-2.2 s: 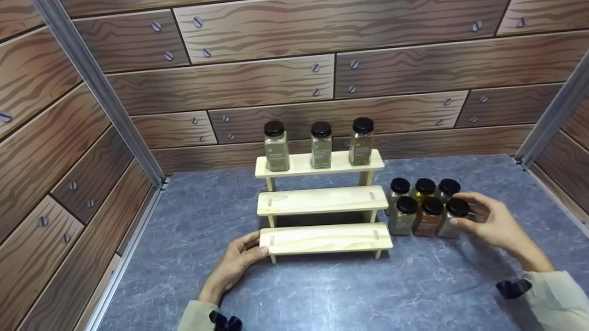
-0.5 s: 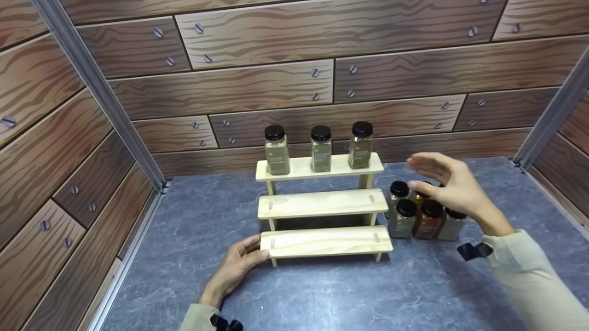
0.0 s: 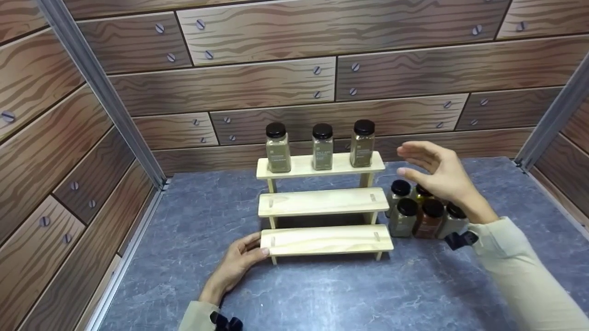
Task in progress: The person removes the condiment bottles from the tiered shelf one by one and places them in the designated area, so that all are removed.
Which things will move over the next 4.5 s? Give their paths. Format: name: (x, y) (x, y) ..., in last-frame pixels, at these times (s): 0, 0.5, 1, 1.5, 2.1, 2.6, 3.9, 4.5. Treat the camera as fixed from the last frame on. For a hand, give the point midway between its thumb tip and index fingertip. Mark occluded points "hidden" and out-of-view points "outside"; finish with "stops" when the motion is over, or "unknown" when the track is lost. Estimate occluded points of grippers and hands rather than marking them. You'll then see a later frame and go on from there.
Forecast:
black-capped jar of brown spice: (363, 144) (363, 144) (363, 144) (362, 144) (362, 144) (364, 145) (382, 153) (392, 163)
right hand: (405, 165) (391, 155) (377, 145) (367, 143) (365, 143) (367, 144) (386, 153) (394, 163)

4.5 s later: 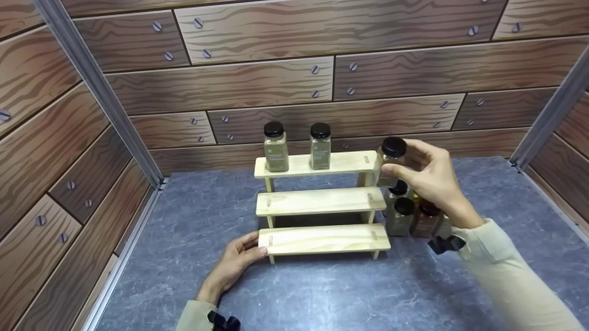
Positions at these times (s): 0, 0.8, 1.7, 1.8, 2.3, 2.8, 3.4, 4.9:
black-capped jar of brown spice: (389, 162) (401, 179) (412, 201) (412, 204) (414, 213) (412, 220) (409, 227) (407, 237)
right hand: (392, 162) (404, 178) (418, 201) (418, 203) (419, 213) (418, 220) (415, 227) (412, 235)

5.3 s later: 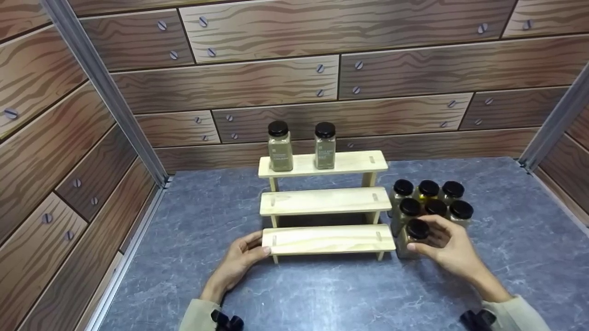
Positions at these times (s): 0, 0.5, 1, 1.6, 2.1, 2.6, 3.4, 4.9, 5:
right hand: (417, 237) (416, 236) (417, 233) (421, 222) (406, 204) (379, 187) (358, 170) (335, 146) (334, 144)

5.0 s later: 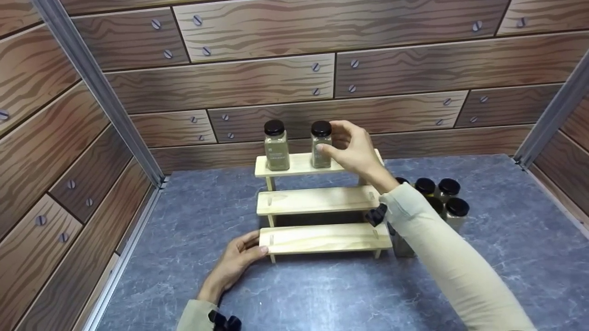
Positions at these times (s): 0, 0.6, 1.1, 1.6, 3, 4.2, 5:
black-capped jar of gray-green spice: (321, 144) (322, 145) (326, 145) (337, 150) (389, 174) (436, 192) (443, 205)
right hand: (330, 143) (328, 143) (333, 142) (344, 149) (396, 173) (446, 191) (452, 206)

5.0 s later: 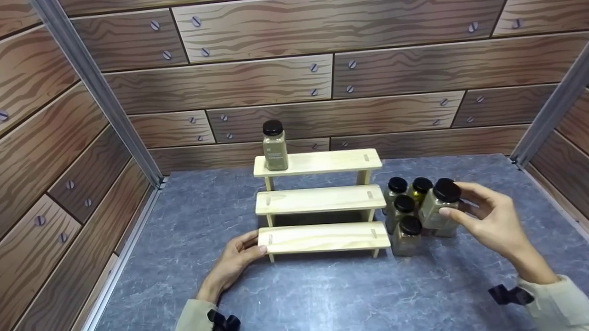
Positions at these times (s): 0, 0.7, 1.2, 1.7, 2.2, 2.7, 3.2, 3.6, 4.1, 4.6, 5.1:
black-capped jar of gray-green spice: (440, 204) (440, 214) (439, 223) (436, 230) stops
right hand: (449, 204) (450, 213) (447, 223) (444, 230) (440, 232) (440, 234) (440, 234) (439, 234) (441, 232) (448, 219) (422, 207)

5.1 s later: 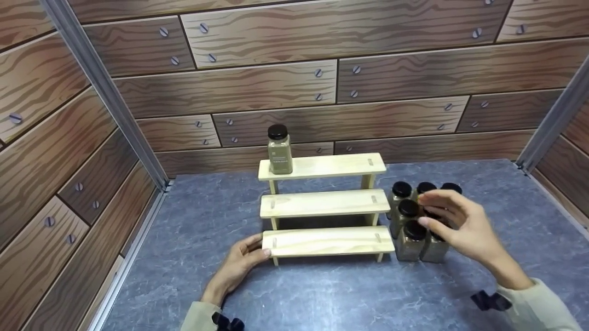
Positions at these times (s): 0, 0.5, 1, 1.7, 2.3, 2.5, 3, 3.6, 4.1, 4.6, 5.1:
right hand: (427, 212) (387, 201) (359, 194) (332, 175) (313, 163) (311, 159) (297, 153) (287, 153) stops

